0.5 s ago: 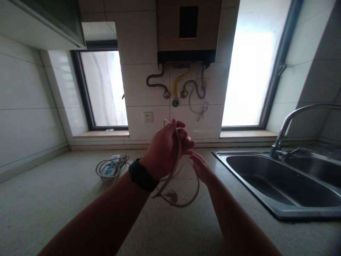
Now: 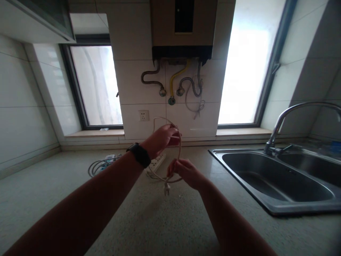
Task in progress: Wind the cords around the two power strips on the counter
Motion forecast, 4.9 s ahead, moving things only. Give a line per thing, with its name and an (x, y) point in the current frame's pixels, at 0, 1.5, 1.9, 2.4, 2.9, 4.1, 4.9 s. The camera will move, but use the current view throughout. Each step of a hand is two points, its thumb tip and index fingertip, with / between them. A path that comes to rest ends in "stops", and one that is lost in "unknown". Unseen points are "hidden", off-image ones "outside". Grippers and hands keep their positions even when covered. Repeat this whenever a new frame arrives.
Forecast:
white power strip with cord: (157, 162) (145, 168) (144, 170) (139, 165) (151, 172) (152, 175) (149, 182)
left hand: (178, 129)/(181, 131) (145, 187)/(154, 173) (152, 185)/(152, 172) (141, 162)/(142, 159) (142, 159)/(147, 160) (150, 162)/(152, 159) (152, 164)/(152, 165)
right hand: (175, 163)/(171, 173) (159, 191)/(156, 176) (172, 179)/(163, 175) (183, 165)/(177, 161) (156, 176)/(152, 168) (160, 171)/(159, 177) (159, 177)/(163, 182)

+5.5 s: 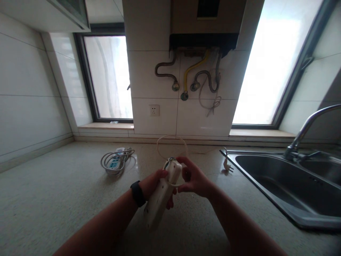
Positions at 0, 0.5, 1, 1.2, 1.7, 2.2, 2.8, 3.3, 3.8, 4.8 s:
white power strip with cord: (163, 194) (162, 201) (169, 184) (170, 175) (174, 168) (171, 163) (169, 169) (168, 176) (163, 184) (165, 214)
left hand: (166, 172)/(174, 187) (166, 176)/(176, 199) (165, 164)/(180, 176) (176, 174)/(176, 160) (177, 177)/(172, 152) (170, 173)/(168, 152) (177, 175)/(167, 150) (171, 164)/(172, 157) (170, 162)/(168, 159) (170, 182)/(179, 211)
right hand: (175, 192)/(174, 164) (180, 202)/(167, 174) (176, 186)/(170, 169) (175, 174)/(175, 162) (176, 171)/(175, 161) (172, 171)/(174, 178) (174, 170)/(176, 177) (174, 169)/(174, 177) (179, 171)/(190, 178) (193, 208)/(167, 172)

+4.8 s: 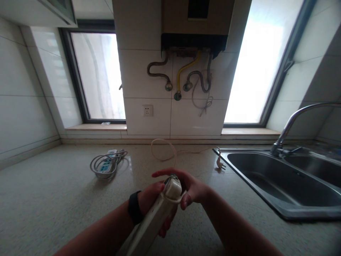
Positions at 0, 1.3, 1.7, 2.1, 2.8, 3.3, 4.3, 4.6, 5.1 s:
white power strip with cord: (156, 217) (171, 171) (170, 169) (168, 167) (164, 186) (163, 195) (160, 200) (171, 175) (164, 185)
left hand: (162, 183)/(171, 213) (174, 188)/(166, 152) (172, 178)/(171, 158) (173, 174)/(168, 157) (172, 176)/(173, 157) (169, 182)/(176, 169) (171, 187)/(180, 181) (175, 186)/(174, 160) (172, 192)/(172, 158)
right hand: (184, 209)/(159, 174) (173, 170)/(175, 154) (171, 173)/(174, 158) (171, 169)/(173, 153) (183, 170)/(176, 153) (187, 185)/(181, 159) (184, 208)/(169, 172) (176, 187)/(174, 160) (174, 181)/(174, 171)

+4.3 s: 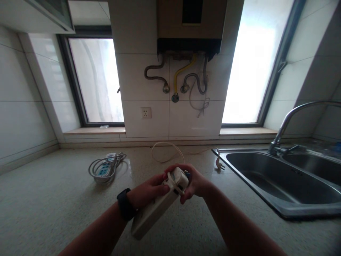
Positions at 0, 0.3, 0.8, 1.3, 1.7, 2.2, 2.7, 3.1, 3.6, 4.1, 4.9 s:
white power strip with cord: (159, 203) (169, 176) (162, 187) (162, 190) (161, 185) (158, 190) (158, 194) (161, 182) (163, 172) (164, 166) (159, 181)
left hand: (169, 188)/(178, 182) (174, 188)/(172, 162) (170, 194)/(170, 159) (167, 196)/(174, 169) (166, 183)/(171, 169) (161, 179)/(167, 167) (160, 179)/(170, 168) (163, 171)/(165, 159) (171, 183)/(160, 150) (160, 179)/(162, 150) (163, 176)/(165, 158)
right hand: (182, 210)/(167, 174) (175, 188)/(172, 162) (172, 183)/(173, 173) (175, 185)/(174, 173) (178, 188)/(174, 173) (177, 189)/(176, 176) (179, 192)/(173, 174) (175, 174)/(175, 169) (170, 168)/(170, 168) (170, 168)/(166, 167) (174, 167)/(180, 163)

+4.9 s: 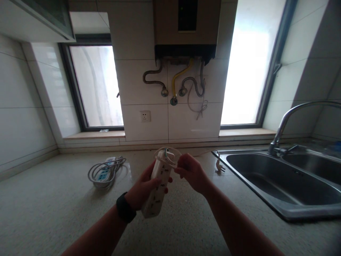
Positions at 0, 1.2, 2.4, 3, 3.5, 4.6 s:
white power strip with cord: (158, 185) (151, 171) hidden (158, 168) hidden (147, 173)
left hand: (162, 179)/(164, 161) (159, 174)/(154, 153) unknown
right hand: (173, 170)/(179, 166) (169, 174)/(171, 180) (172, 184)/(174, 184) (167, 180)/(165, 178) (188, 160)/(187, 152) (151, 203)/(158, 190)

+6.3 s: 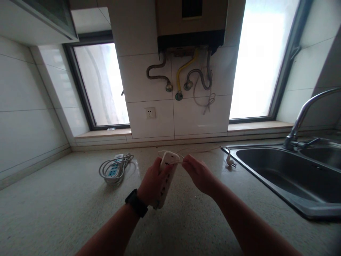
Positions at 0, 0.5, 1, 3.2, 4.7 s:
white power strip with cord: (165, 179) (165, 180) (166, 184) (169, 201) (169, 184)
left hand: (172, 165)/(168, 167) (168, 162)/(167, 165) (170, 163)/(170, 165) (179, 183)/(183, 203) (175, 196)/(177, 157)
right hand: (182, 164)/(185, 169) (180, 166)/(183, 174) (182, 166)/(189, 181) (188, 211)/(173, 181) (183, 186)/(177, 171)

